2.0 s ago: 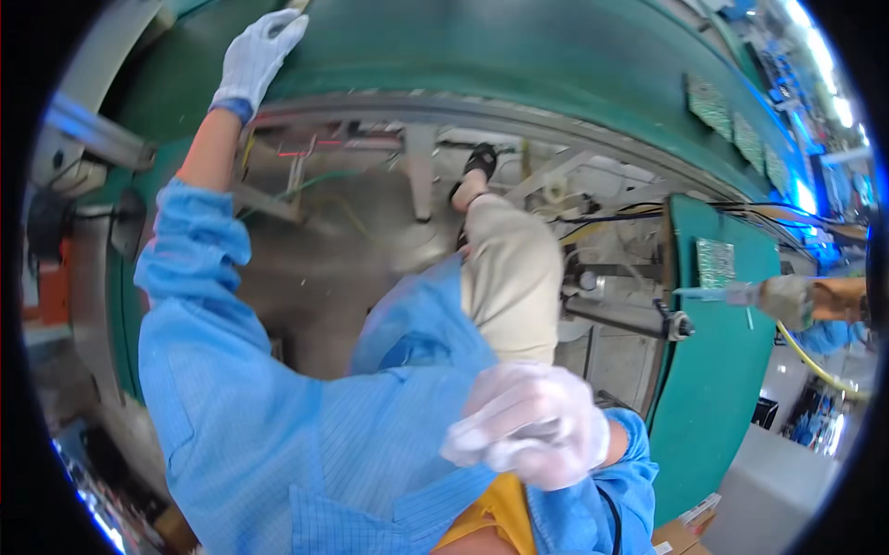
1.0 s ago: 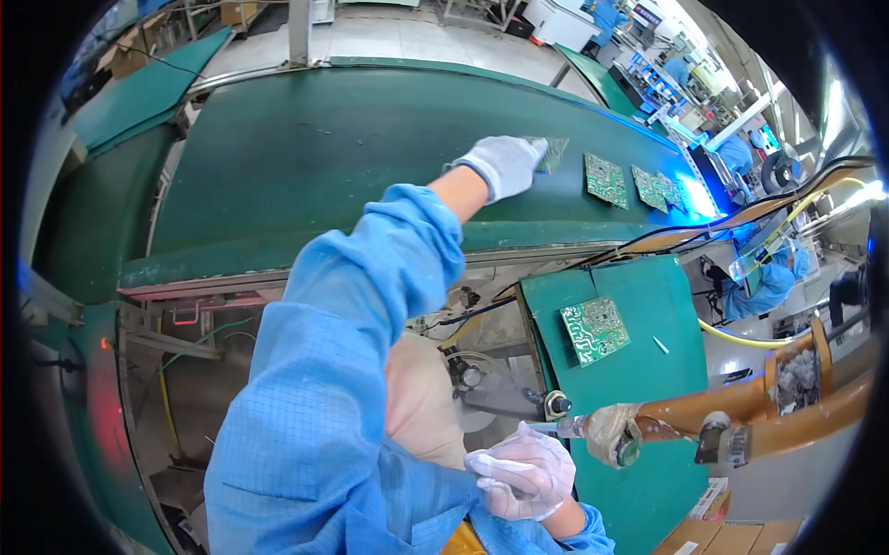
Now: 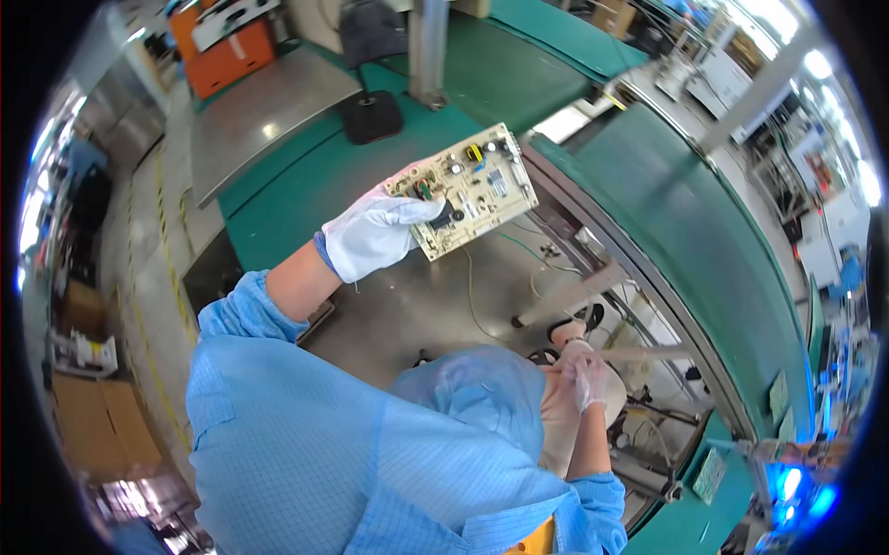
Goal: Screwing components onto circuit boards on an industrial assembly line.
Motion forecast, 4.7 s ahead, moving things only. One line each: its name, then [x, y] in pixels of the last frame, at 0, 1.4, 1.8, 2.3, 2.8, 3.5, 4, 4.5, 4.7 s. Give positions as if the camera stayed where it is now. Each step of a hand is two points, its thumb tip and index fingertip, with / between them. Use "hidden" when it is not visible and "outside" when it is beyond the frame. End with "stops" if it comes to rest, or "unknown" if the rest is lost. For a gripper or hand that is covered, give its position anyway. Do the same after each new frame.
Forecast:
cream and green circuit board: [463, 191] [374, 128] [510, 247] [619, 352] [663, 392] [656, 437] [650, 436] [657, 427] [653, 428]
glue dispenser with blue nozzle: [767, 451] [767, 451] [767, 451] [761, 455] [776, 416] [763, 424] [763, 418] [767, 425] [767, 426]
left hand: [441, 201]/[462, 165] [334, 123]/[341, 119] [495, 250]/[516, 222] [605, 357]/[625, 342] [654, 401]/[671, 382] [650, 439]/[657, 434] [641, 445]/[647, 434] [646, 429]/[651, 423] [642, 427]/[650, 418]
right hand: [578, 356]/[578, 359] [598, 364]/[586, 357] outside [778, 458]/[791, 433] [801, 412]/[800, 364] [785, 431]/[786, 375] [791, 453]/[788, 388] [790, 462]/[791, 400] [790, 452]/[790, 391]

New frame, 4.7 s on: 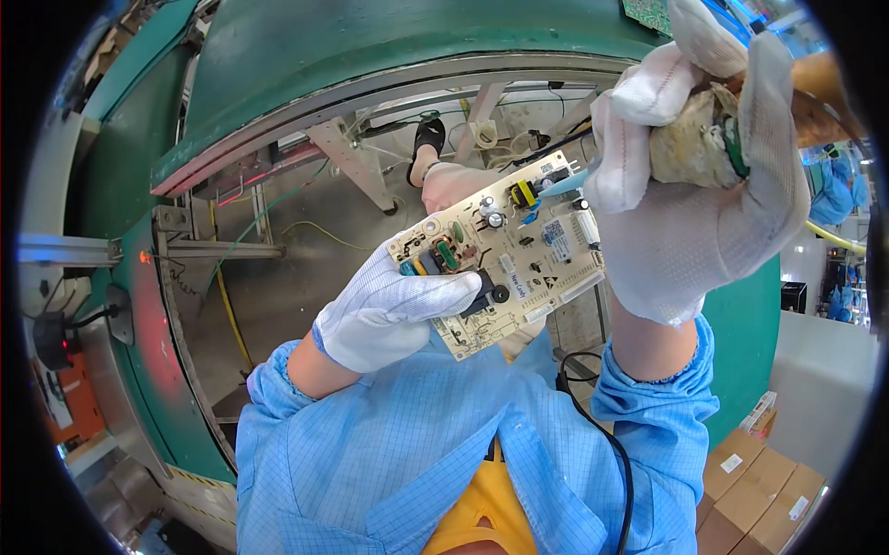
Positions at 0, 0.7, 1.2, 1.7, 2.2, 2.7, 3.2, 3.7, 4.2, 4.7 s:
cream and green circuit board: [500, 255] [499, 263] [482, 258] [480, 262] [460, 245] [462, 243] [243, 97] [117, 155] [104, 193] [104, 193]
cream and green circuit board: [683, 158] [683, 158] [683, 158] [683, 158] [683, 158] [683, 158] [683, 158] [683, 158] [669, 152] [625, 115]
glue dispenser with blue nozzle: [697, 142] [699, 146] [704, 143] [701, 146] [709, 164] [714, 162] [741, 137] stops
left hand: [473, 283]/[499, 230] [466, 288]/[490, 228] [438, 261]/[466, 214] [420, 260]/[459, 209] [381, 226]/[435, 193] [378, 230]/[426, 199] [266, 126]/[269, 80] [122, 162]/[103, 162] [350, 8]/outside [620, 157]/[641, 116]
right hand: [828, 152]/outside [828, 181]/[701, 10] [808, 160]/[697, 14] [788, 149]/[691, 13] [796, 161]/[706, 59] [800, 162]/[729, 87] [836, 171]/[771, 54] [705, 181]/[712, 165] [705, 185]/[704, 170] [678, 131]/[680, 104]

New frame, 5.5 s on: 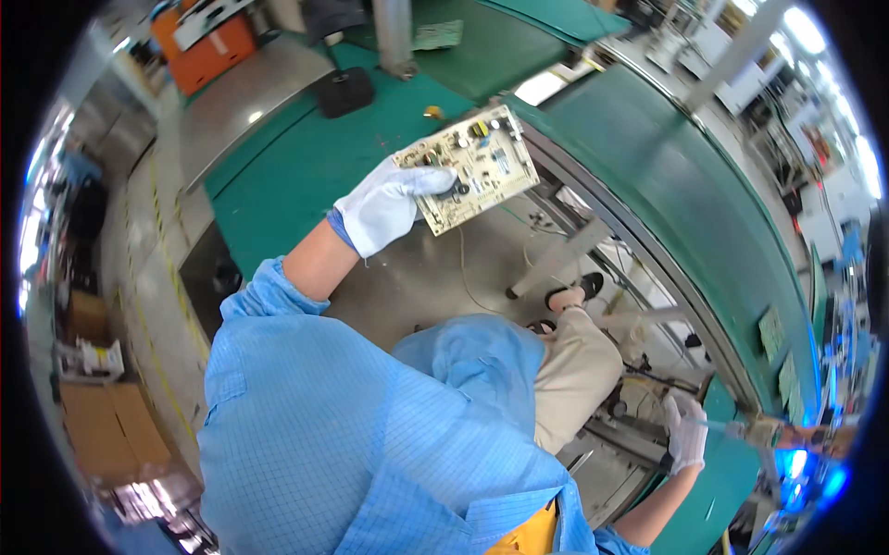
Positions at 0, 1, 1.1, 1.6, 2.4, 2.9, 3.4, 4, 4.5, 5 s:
cream and green circuit board: [467, 169] [362, 99] [363, 93] [444, 132] [643, 341] [648, 370] [654, 394] [647, 395] stops
glue dispenser with blue nozzle: [764, 434] [764, 434] [764, 434] [764, 434] [753, 410] [764, 383] [760, 390] [760, 391] [763, 387] [765, 382]
left hand: [451, 177]/[469, 147] [335, 100]/[349, 89] [329, 91]/[343, 81] [426, 124]/[455, 104] [639, 344]/[657, 331] [642, 378]/[654, 363] [656, 400]/[668, 387] [648, 398]/[658, 389] [645, 376]/[650, 380] [646, 374]/[649, 374]
right hand: [671, 403]/[676, 396] [670, 404]/[676, 403] [671, 402]/[677, 401] [713, 402]/[728, 387] [789, 386]/[796, 351] [798, 371]/[800, 323] [754, 377]/[800, 349] [798, 387]/[785, 331] [755, 365]/[794, 346] [781, 384]/[790, 356]

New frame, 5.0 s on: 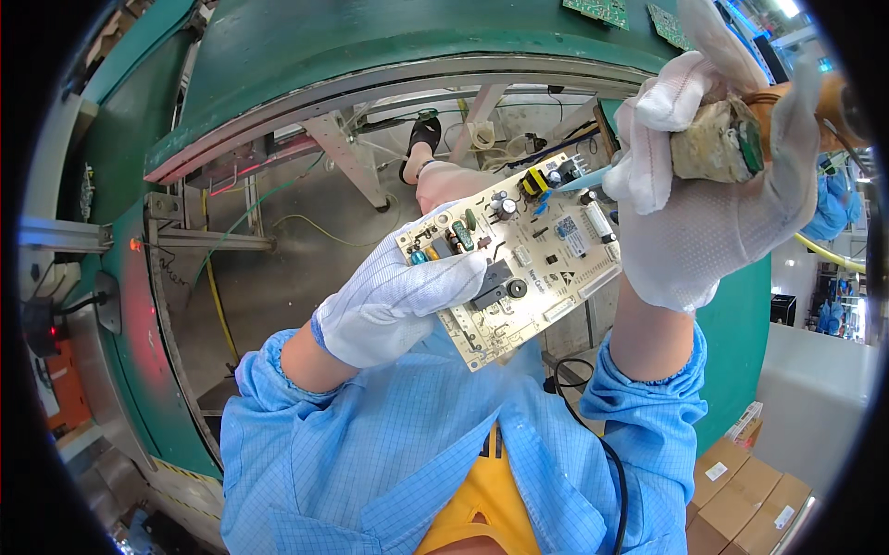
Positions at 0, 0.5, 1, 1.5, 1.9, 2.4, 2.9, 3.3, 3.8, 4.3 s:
cream and green circuit board: [511, 259] [501, 255] [495, 254] [480, 238] [481, 239] [346, 123] [112, 144] [110, 161] stops
cream and green circuit board: [596, 10] [596, 10] [596, 10] [596, 10] [596, 10] [596, 10] [596, 10] [596, 10] outside outside
glue dispenser with blue nozzle: [717, 142] [714, 143] [720, 150] [713, 166] [719, 170] [734, 146] [752, 179] stops
left hand: [480, 259]/[508, 217] [444, 250]/[479, 208] [435, 249]/[480, 213] [401, 225]/[448, 193] [400, 232]/[438, 202] [315, 176]/[316, 112] [109, 162]/[90, 157] [180, 51]/[159, 45] [601, 34]/outside outside
right hand: [751, 105]/[721, 31] [729, 121]/[735, 36] [807, 150]/[722, 66] [828, 174]/[726, 74] [821, 174]/[736, 80] [834, 180]/[759, 44] [691, 145]/[676, 136] [678, 179]/[672, 187] [669, 184]/[664, 184] [674, 180]/[670, 187]

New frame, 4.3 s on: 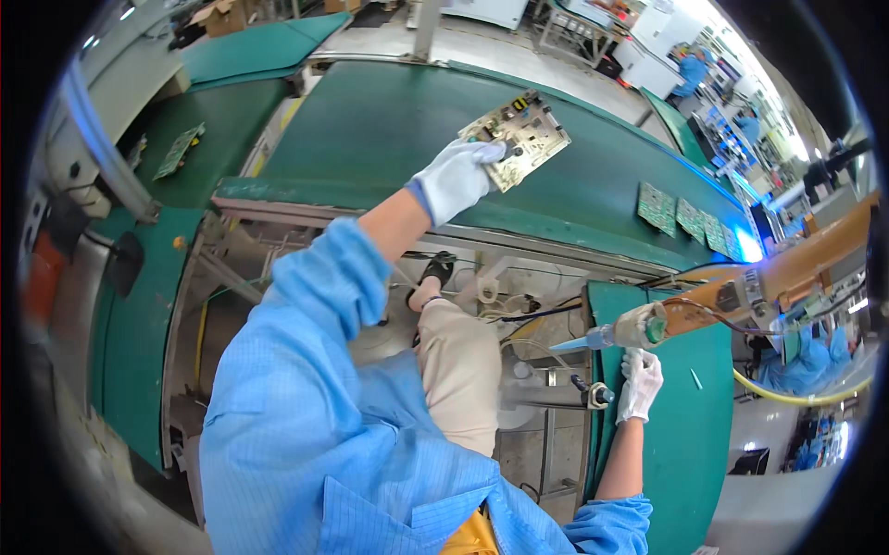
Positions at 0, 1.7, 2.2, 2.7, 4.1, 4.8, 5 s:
cream and green circuit board: [515, 140] [120, 281] [206, 259] [411, 302] [490, 378] [476, 374] [476, 381]
glue dispenser with blue nozzle: [640, 326] [640, 326] [640, 326] [633, 355] [582, 321] stops
left hand: [503, 153]/[513, 143] [108, 301]/[111, 276] [176, 287]/[192, 246] [386, 326]/[413, 285] [474, 396]/[495, 365] [452, 385]/[480, 357] [454, 391]/[482, 352]
right hand: [635, 345]/[632, 352] [640, 330]/[637, 334] [695, 336]/[670, 313] [703, 304]/[679, 243] [668, 258]/[614, 176] [640, 290]/[599, 207] [619, 290]/[617, 215]

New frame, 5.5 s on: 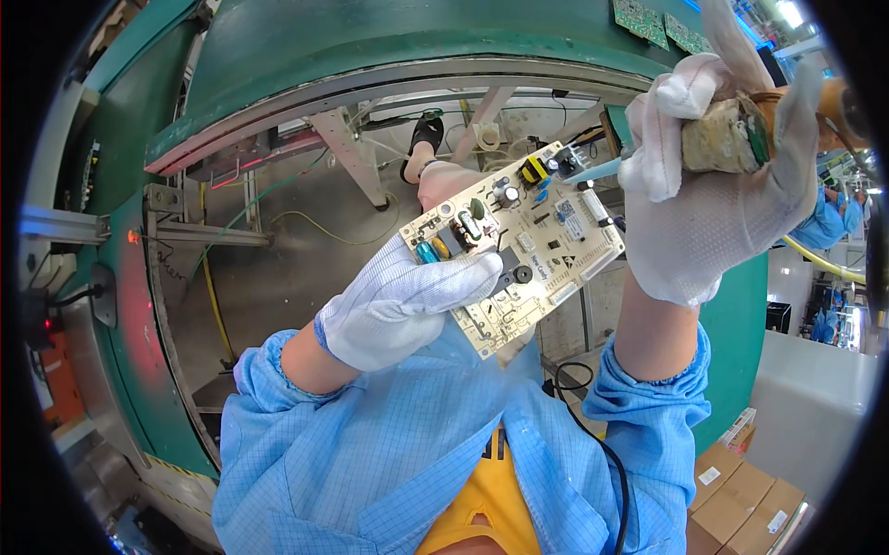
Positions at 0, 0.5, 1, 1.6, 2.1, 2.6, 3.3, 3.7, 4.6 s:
cream and green circuit board: [513, 250] [503, 250] [489, 239] [478, 235] [457, 223] [120, 88] [105, 166] stops
cream and green circuit board: [639, 19] [639, 19] [639, 19] [639, 19] [639, 19] [639, 19] [639, 19] [639, 19] [262, 47]
glue dispenser with blue nozzle: [722, 137] [693, 141] [708, 166] [712, 184] [684, 128] [751, 155] [763, 205] stops
left hand: [487, 271]/[504, 205] [469, 256]/[496, 206] [448, 236]/[475, 199] [403, 220]/[450, 189] [414, 268]/[432, 213] [137, 93]/[123, 88] outside [615, 39]/outside [296, 84]/[305, 40]
right hand: [801, 127]/[728, 17] [795, 116]/[692, 15] [815, 145]/[708, 31] [803, 158]/[697, 26] [827, 169]/[708, 17] [749, 141]/[714, 109] [690, 199]/[684, 186] [665, 212]/[672, 198] [682, 190]/[677, 197]

